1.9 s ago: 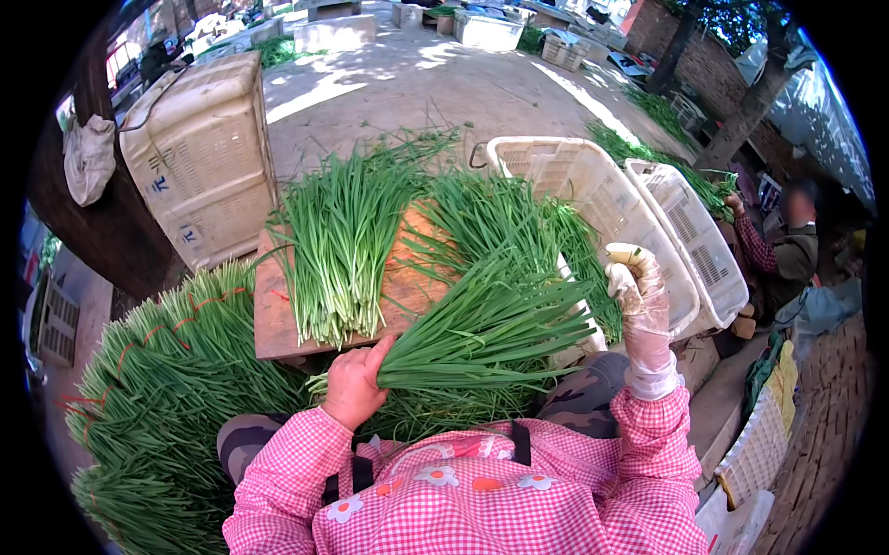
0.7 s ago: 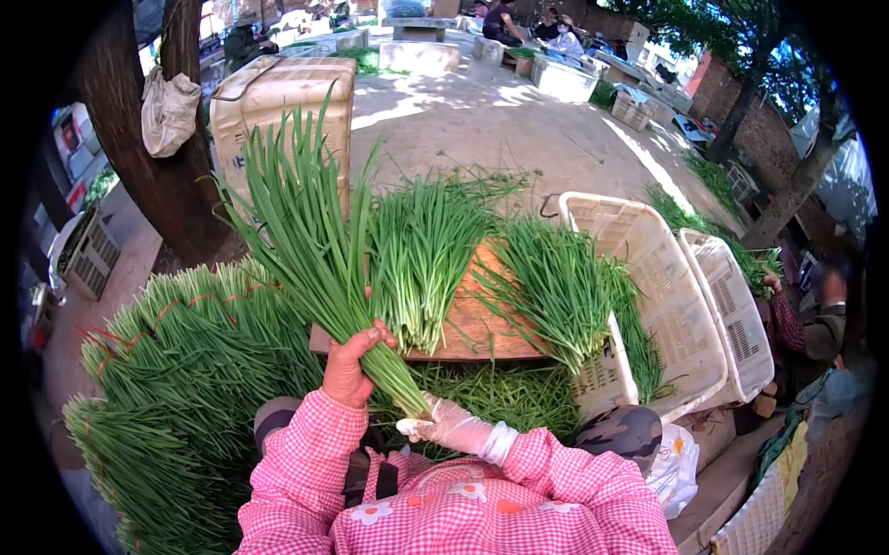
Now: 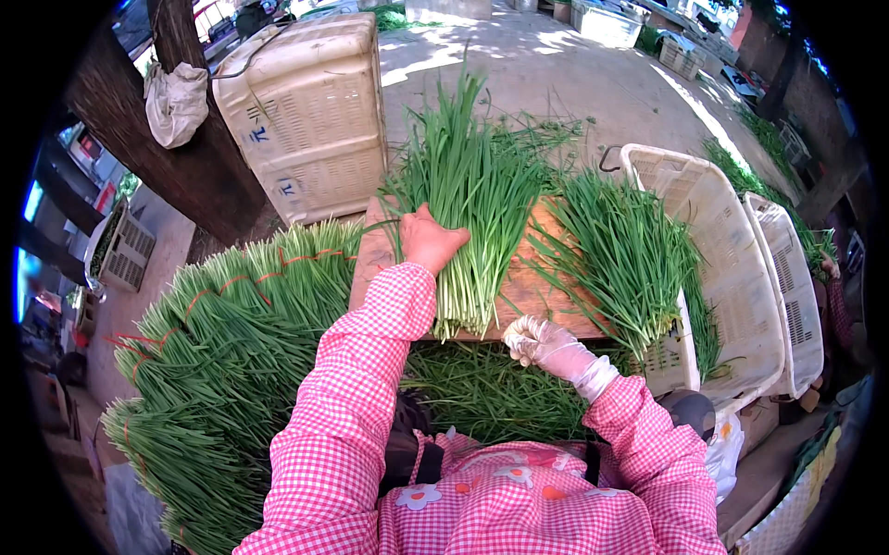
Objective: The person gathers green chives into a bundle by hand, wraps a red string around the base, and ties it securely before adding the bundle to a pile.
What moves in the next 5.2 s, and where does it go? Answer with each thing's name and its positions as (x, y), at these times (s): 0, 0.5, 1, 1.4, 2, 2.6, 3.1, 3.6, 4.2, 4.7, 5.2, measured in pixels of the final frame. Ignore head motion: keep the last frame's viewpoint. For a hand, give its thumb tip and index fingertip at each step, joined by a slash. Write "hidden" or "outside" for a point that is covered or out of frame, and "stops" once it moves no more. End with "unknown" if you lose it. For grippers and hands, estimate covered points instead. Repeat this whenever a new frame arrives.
large bundle of green chives: (486, 229) (474, 211) (472, 218) (470, 212) (464, 212) (445, 226) (445, 226) (445, 226) (464, 210) (461, 206) (515, 235)
red string: (383, 266) (383, 266) (383, 266) (383, 266) (379, 263) (488, 255) (489, 250) (479, 242) (477, 249) (476, 256) (439, 273)
left hand: (456, 236)/(420, 205) (466, 260)/(419, 200) (457, 264)/(410, 210) (462, 260)/(409, 204) (465, 246)/(408, 197) (362, 269)/(369, 250) (376, 263)/(375, 262) (396, 243)/(402, 240) (451, 254)/(424, 249) (441, 299)/(410, 246) (466, 324)/(435, 270)
right hand: (510, 340)/(510, 345) (471, 297)/(470, 269) (580, 238)/(578, 227) (512, 266)/(512, 260) (500, 264)/(491, 264) (488, 263)/(485, 265) (490, 259)/(485, 260) (480, 252)/(479, 251) (451, 274)/(452, 269) (468, 274)/(465, 272) (443, 274)/(442, 274)

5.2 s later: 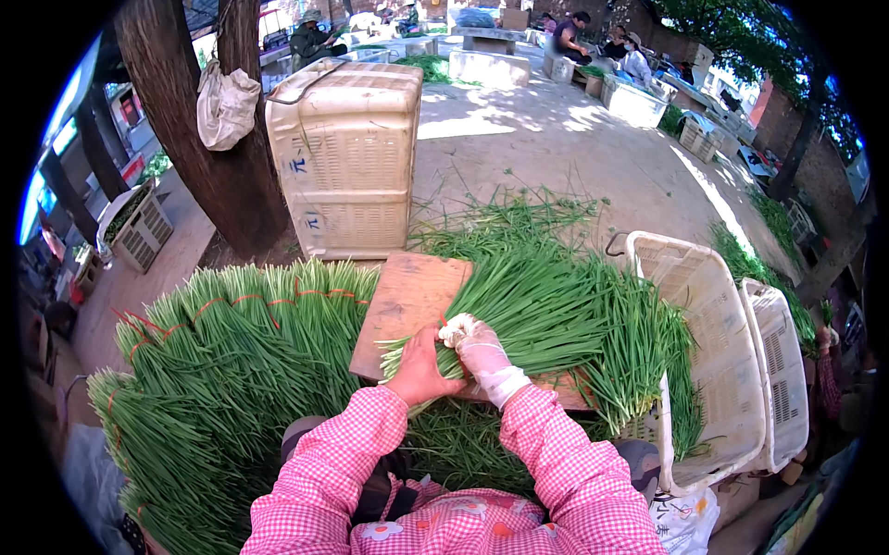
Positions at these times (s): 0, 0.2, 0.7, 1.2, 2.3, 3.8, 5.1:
large bundle of green chives: (517, 308) (511, 317) (505, 315) (504, 315) (500, 321) (508, 315) (511, 328)
red string: (442, 333) (444, 320) (434, 320) (470, 360) (459, 355) (455, 352) (462, 370)
left hand: (459, 382)/(439, 330) (429, 332)/(427, 322) (432, 320)/(428, 316) (432, 322)/(436, 317) (419, 349)/(411, 346) (465, 383)/(439, 328) (447, 388)/(426, 320)
right hand: (445, 335)/(445, 334) (445, 328)/(447, 329) (436, 327)/(447, 325) (441, 326)/(450, 328) (444, 335)/(446, 333) (478, 362)/(480, 361) (497, 405)/(494, 388)

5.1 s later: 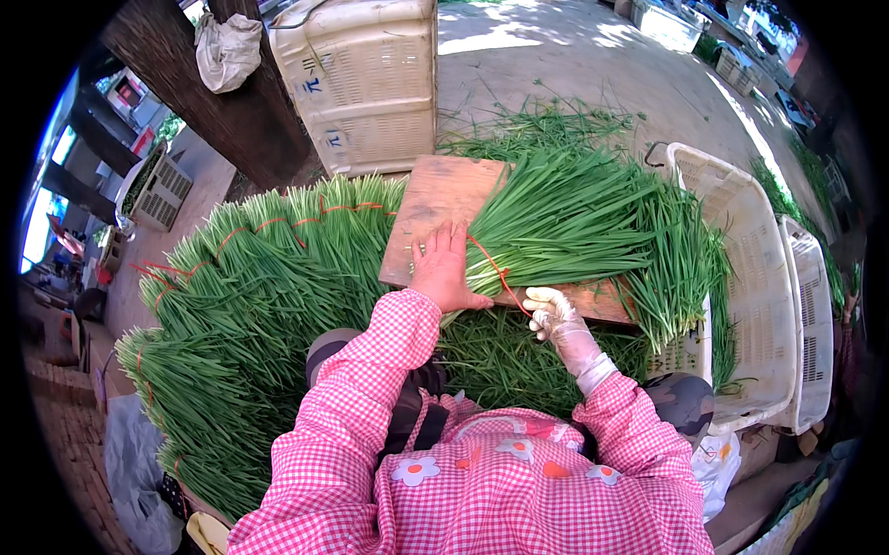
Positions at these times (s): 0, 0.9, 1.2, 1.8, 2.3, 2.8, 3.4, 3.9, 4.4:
large bundle of green chives: (549, 229) (509, 209) (514, 283) (535, 118) (513, 129) (518, 201) (502, 229) stops
red string: (497, 272) (481, 257) (506, 328) (526, 243) (511, 240) (517, 273) (500, 270) stops
left hand: (482, 294)/(458, 221) (483, 254)/(480, 247) (492, 323)/(507, 326) (520, 171)/(506, 116) (493, 188)/(481, 152) (492, 157)/(500, 167) (503, 282)/(462, 253) (513, 291)/(463, 254) (512, 285)/(463, 253)
right hand: (535, 313)/(531, 295) (583, 294)/(589, 280) (546, 287)/(520, 286) (574, 200)/(553, 170) (553, 189)/(556, 163) (550, 196)/(556, 195) (524, 316)/(542, 281) (529, 308)/(542, 287) (520, 326)/(530, 315)

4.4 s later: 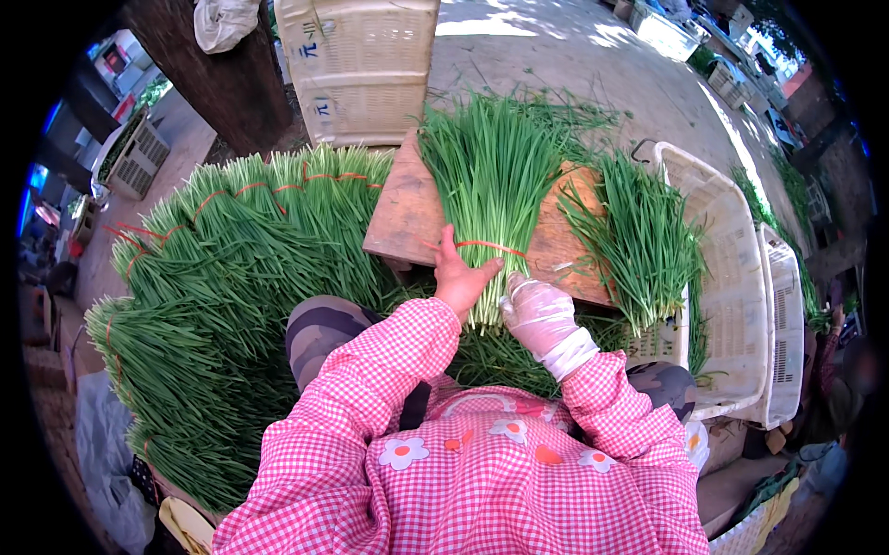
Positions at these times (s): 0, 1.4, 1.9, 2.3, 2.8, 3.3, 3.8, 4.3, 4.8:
red string: (489, 246) (481, 245) (451, 248) stops
left hand: (496, 261)/(448, 227) (472, 254)/(475, 243) (476, 213)/(491, 205) (469, 214)/(482, 192) (497, 280)/(470, 265) (480, 228)/(474, 213) (483, 221)/(469, 217) (481, 222)/(476, 219) (481, 224)/(479, 221)
right hand: (504, 301)/(514, 291) (491, 293)/(503, 283) (493, 241)/(485, 215) (474, 275)/(493, 237) (487, 228)/(498, 220) (495, 218)/(498, 213) (494, 220)/(499, 214) (496, 219)/(500, 215) (491, 237)/(487, 227)

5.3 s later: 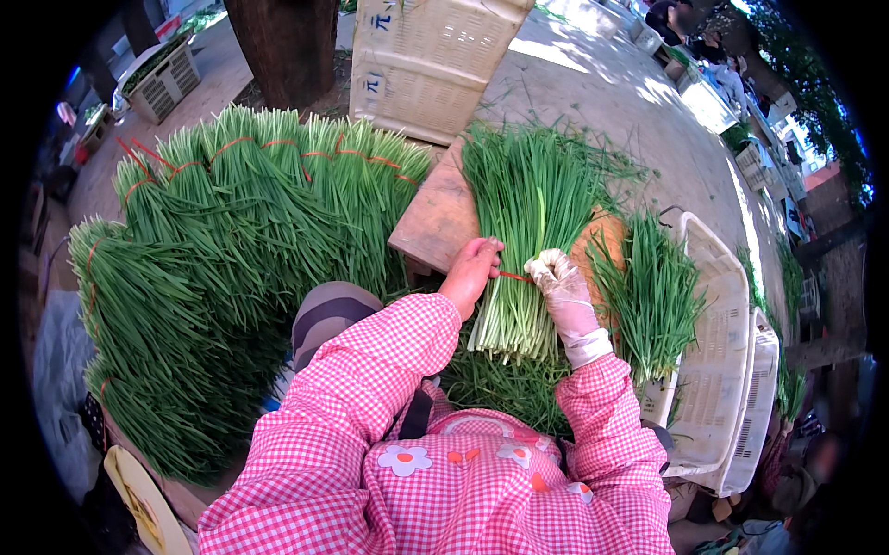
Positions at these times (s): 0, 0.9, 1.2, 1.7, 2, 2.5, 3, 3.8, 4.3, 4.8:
large bundle of green chives: (528, 226) (546, 237) (587, 246) (644, 196) (623, 255) (638, 71) (583, 149) (577, 249) (580, 248) (562, 242)
red string: (513, 276) (561, 297) (563, 295) (568, 289) (572, 284) (581, 272) (554, 251) (528, 231) (528, 231) (549, 249)
left hand: (494, 241)/(503, 247) (483, 274)/(491, 295) (514, 309)/(509, 336) (610, 392)/(603, 383) (573, 342)/(576, 321) (542, 215)/(539, 144) (563, 228)/(555, 176) (570, 296)/(603, 227) (498, 265)/(498, 196) (435, 179)/(455, 190)
right hand: (533, 264)/(533, 268) (541, 311)/(535, 299) (552, 350)/(554, 335) (573, 349)/(580, 327) (595, 328)/(586, 295) (619, 211)/(628, 163) (564, 243)/(570, 218) (696, 289)/(706, 272) (553, 231)/(554, 194) (580, 209)/(573, 222)

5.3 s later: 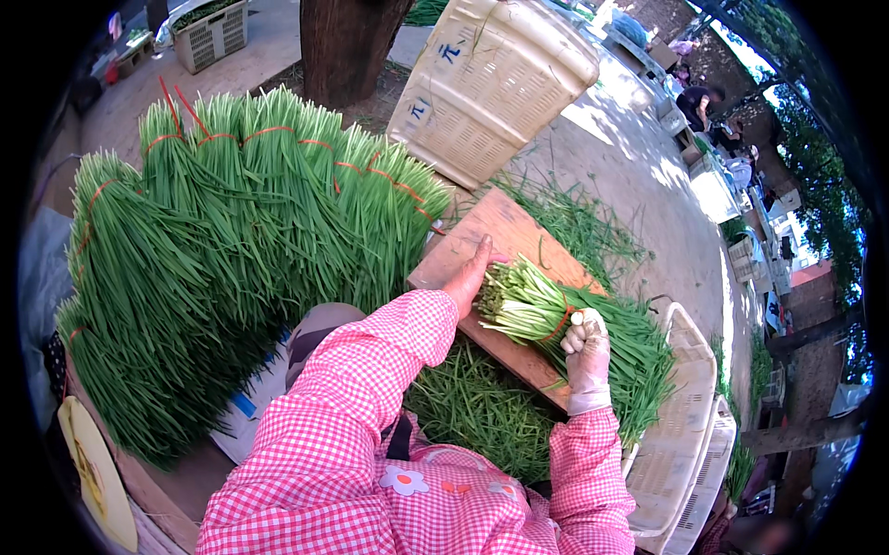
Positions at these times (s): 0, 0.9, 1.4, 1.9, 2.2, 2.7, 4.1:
large bundle of green chives: (576, 326) (577, 334) (583, 333) (583, 332) (582, 331) (589, 340) (586, 348)
red string: (561, 323) (548, 309) hidden hidden hidden (549, 316) (534, 337)
left hand: (485, 237)/(504, 263) (489, 304)/(479, 273) (489, 309)/(479, 274) (489, 311)/(478, 275) (493, 291)/(488, 272) (481, 270)/(487, 266) (508, 339)/(534, 291)
right hand: (590, 315)/(580, 320) (546, 325)/(550, 319) (508, 314)/(511, 288) (505, 322)/(504, 294) (506, 313)/(510, 293) (495, 308)/(492, 294) (521, 371)/(511, 369)

